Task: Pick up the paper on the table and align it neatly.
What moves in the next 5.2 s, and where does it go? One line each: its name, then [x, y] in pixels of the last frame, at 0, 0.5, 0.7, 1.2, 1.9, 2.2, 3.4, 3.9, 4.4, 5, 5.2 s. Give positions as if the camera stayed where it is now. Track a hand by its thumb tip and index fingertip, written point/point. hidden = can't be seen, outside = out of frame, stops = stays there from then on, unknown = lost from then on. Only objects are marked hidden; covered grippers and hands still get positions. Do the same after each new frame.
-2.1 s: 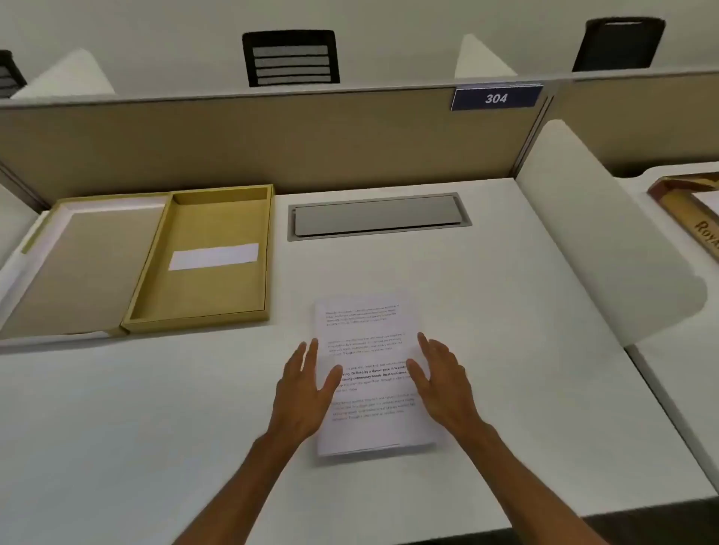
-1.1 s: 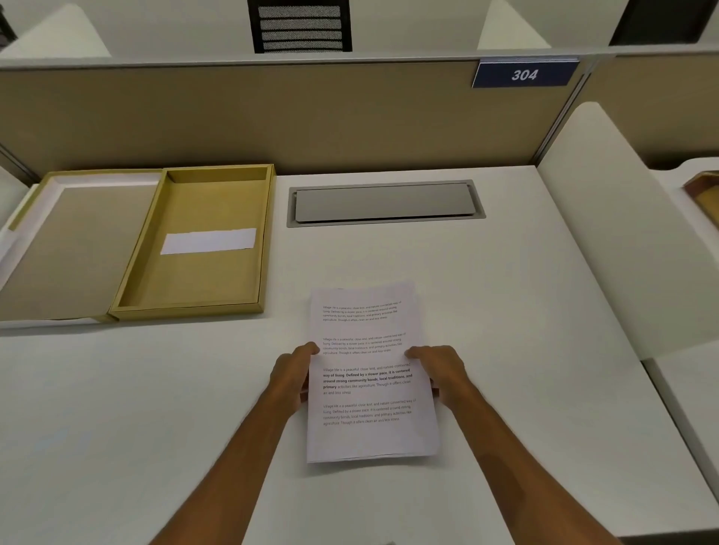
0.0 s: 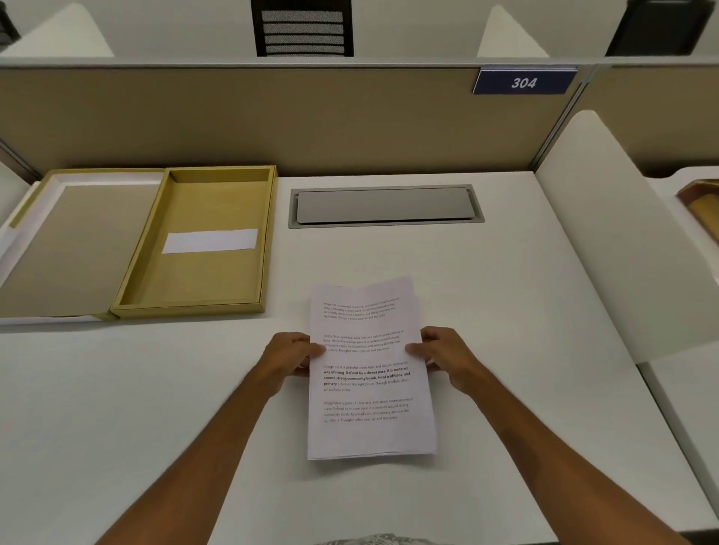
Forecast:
stack of printed white paper: [368, 369] [368, 303] [364, 315] [367, 317] [366, 324] stops
left hand: [321, 353]/[320, 351] [311, 323]/[303, 302] [307, 336]/[302, 316] [306, 337]/[301, 317] [326, 346]/[299, 308] [320, 298]/[303, 262] [290, 263]/[309, 278] [303, 270]/[304, 277] [300, 312]/[294, 286] [298, 312]/[290, 282] [296, 321]/[291, 299]
right hand: [410, 349]/[408, 347] [426, 321]/[426, 294] [419, 328]/[419, 303] [423, 331]/[421, 307] [412, 339]/[423, 306] [410, 313]/[430, 266] [446, 266]/[417, 265] [446, 257]/[416, 277] [433, 310]/[433, 281] [434, 307]/[435, 276] [430, 313]/[432, 284]

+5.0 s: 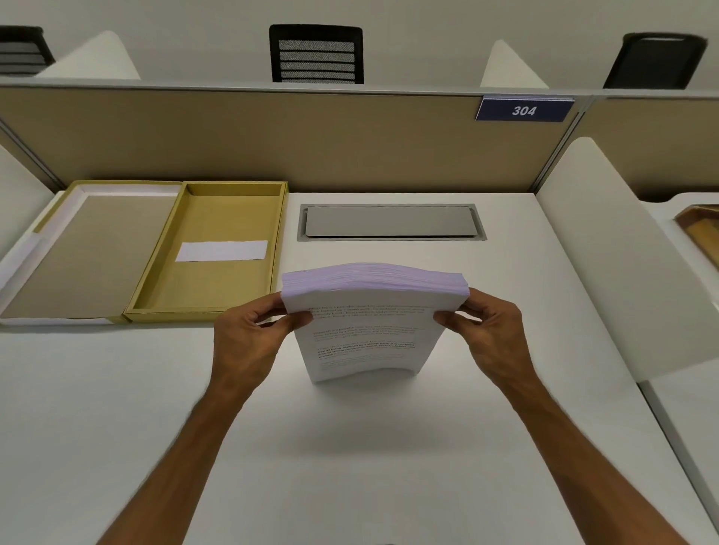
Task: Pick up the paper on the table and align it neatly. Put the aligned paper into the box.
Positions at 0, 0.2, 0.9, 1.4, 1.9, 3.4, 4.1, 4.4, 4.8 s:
stack of printed white paper: [370, 323] [368, 326] [370, 321] [367, 332] [281, 335] [203, 234] [201, 236] stops
left hand: [307, 316]/[300, 287] [305, 326]/[301, 305] [305, 328]/[304, 308] [304, 318]/[299, 310] [232, 311]/[231, 312] [184, 227]/[177, 229] [196, 221]/[192, 235] [189, 221]/[191, 230] [201, 229]/[179, 221]
right hand: [436, 316]/[438, 286] [432, 321]/[435, 294] [426, 321]/[424, 308] [420, 313]/[414, 301] [343, 314]/[341, 303] [249, 227]/[255, 229] [235, 220]/[248, 226] [234, 222]/[245, 227] [232, 203]/[249, 201]

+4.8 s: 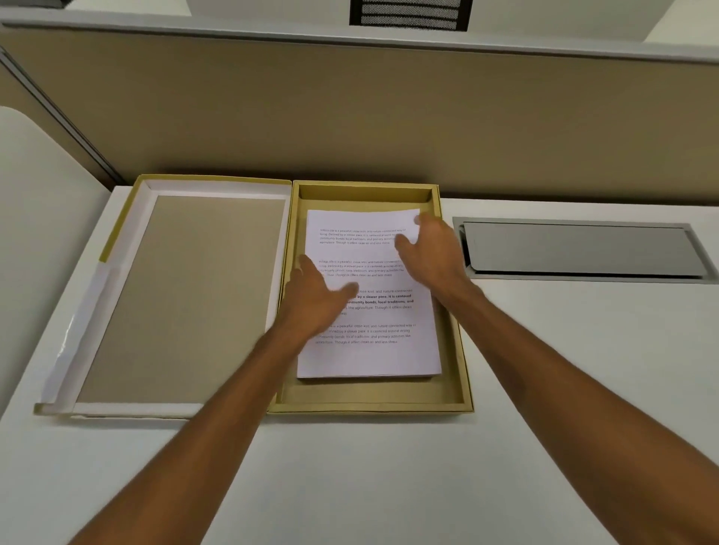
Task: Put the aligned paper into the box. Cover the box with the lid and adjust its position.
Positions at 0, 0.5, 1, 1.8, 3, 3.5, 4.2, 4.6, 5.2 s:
yellow box lid: [180, 294] [180, 294] [180, 294] [180, 294] [180, 294] [180, 294] [188, 294] [166, 269] [295, 230]
left hand: [365, 281]/[311, 254] [381, 376]/[334, 294] [384, 331]/[313, 266] [351, 268]/[304, 253] [342, 321]/[306, 303] [274, 365]/[273, 355] [237, 412]/[219, 406] [242, 409]/[202, 404] [284, 414]/[239, 378]
right hand: [398, 232]/[412, 226] [348, 212]/[368, 226] [370, 198]/[386, 187] [398, 265]/[402, 276] [400, 321]/[418, 310] [396, 382]/[408, 348] [319, 465]/[337, 414] [317, 464]/[336, 414] [319, 456]/[334, 404]

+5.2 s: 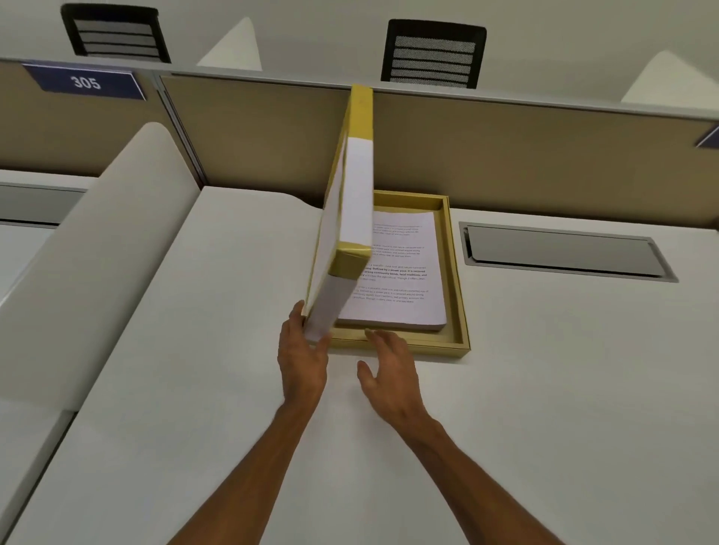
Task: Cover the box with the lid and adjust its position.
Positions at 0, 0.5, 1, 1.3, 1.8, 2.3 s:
yellow box lid: [342, 216] [388, 254] [395, 262] [394, 266] [393, 266] [389, 274]
left hand: [333, 330]/[303, 303] [345, 351]/[333, 318] [346, 349]/[341, 326] [343, 347]/[343, 329] [355, 313]/[335, 294] [362, 245]/[341, 223]
right hand: [357, 359]/[368, 327] [433, 323]/[445, 310] [472, 329]/[472, 334] [467, 340]/[458, 346] [453, 320]/[466, 308] [436, 246]/[445, 236]

